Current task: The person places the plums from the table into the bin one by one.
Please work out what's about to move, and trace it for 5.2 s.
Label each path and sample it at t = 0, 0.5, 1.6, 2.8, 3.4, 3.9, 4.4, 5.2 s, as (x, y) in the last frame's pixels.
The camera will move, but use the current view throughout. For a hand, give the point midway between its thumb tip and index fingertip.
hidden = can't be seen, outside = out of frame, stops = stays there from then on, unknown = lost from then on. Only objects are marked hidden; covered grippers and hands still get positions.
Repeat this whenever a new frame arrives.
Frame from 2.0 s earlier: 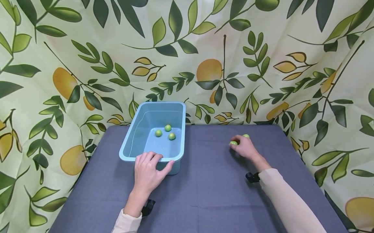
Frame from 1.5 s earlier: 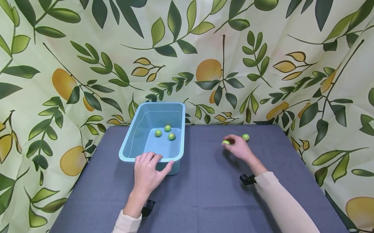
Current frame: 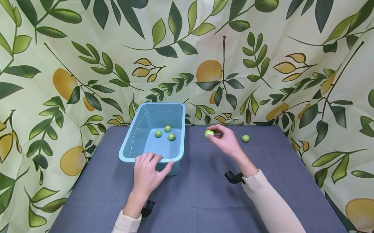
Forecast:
green plum: (209, 134) (200, 131) (181, 131) hidden (175, 156) stops
right hand: (209, 133) (199, 129) (178, 131) (181, 134) (194, 133) (208, 135) (223, 134) (243, 135)

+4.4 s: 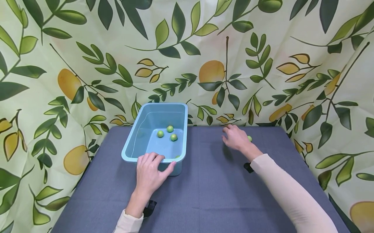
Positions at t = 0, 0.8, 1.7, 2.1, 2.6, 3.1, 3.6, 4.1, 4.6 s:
green plum: (249, 138) hidden (245, 142) (242, 144) (238, 145) (234, 146) (230, 148) (224, 148) (220, 147)
right hand: (225, 135) (245, 136) (247, 143) (244, 145) (240, 146) (236, 146) (231, 147) (226, 148) (221, 147)

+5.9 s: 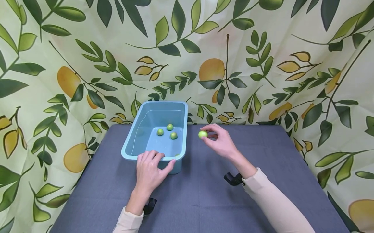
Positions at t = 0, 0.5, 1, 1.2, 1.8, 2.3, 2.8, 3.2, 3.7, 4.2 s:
green plum: (203, 135) (194, 131) (187, 130) (186, 128) (152, 133) stops
light blue plastic bin: (157, 133) (157, 133) (157, 133) (157, 133) (157, 133) (157, 133) (157, 133) (153, 133) (148, 133) (141, 132)
left hand: (170, 162) (170, 162) (170, 162) (170, 162) (170, 162) (170, 162) (170, 162) (166, 161) (159, 161) (151, 159)
right hand: (203, 135) (195, 131) (187, 130) (183, 129) (177, 127) (183, 129) (197, 135) (207, 142) (215, 148) (222, 151)

